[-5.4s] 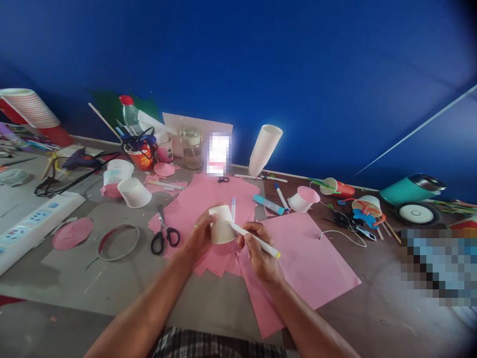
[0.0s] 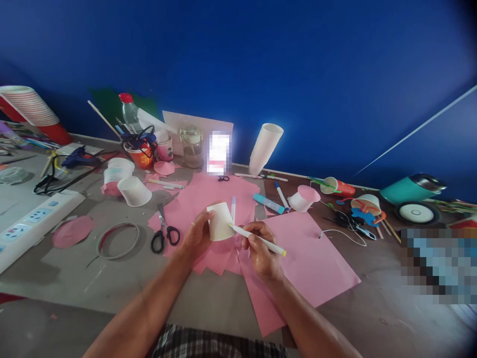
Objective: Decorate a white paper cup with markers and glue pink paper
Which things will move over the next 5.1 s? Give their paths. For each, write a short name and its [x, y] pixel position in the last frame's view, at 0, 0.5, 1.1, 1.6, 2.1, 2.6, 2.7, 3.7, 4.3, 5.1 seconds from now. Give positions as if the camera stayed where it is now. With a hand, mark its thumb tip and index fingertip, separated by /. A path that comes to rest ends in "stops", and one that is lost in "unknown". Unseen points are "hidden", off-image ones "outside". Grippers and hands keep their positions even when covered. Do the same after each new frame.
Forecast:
white marker with yellow end: [258, 239] [259, 237] [263, 234] [250, 236] [250, 232] [264, 236] [264, 236] [260, 236] stops
right hand: [250, 233]/[245, 232] [249, 232]/[245, 231] [252, 223]/[249, 216] [242, 234]/[238, 220] [242, 233]/[243, 217] [257, 232]/[248, 224] [256, 232]/[249, 225] [251, 231]/[243, 230] stops

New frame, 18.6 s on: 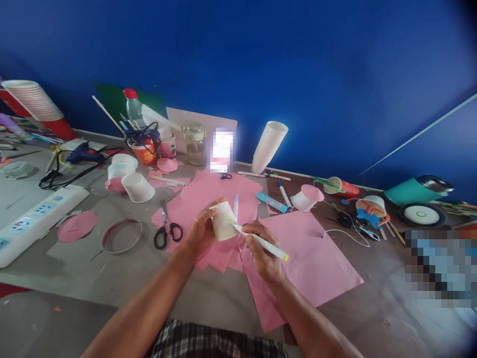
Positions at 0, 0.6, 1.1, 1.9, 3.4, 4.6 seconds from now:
white marker with yellow end: [262, 242] [260, 243] [259, 243] [260, 243] [268, 230] [260, 229]
right hand: [248, 235]/[242, 233] [248, 236]/[240, 235] [247, 236]/[239, 235] [248, 237]/[240, 237] [262, 225]/[256, 215] [247, 225]/[251, 213]

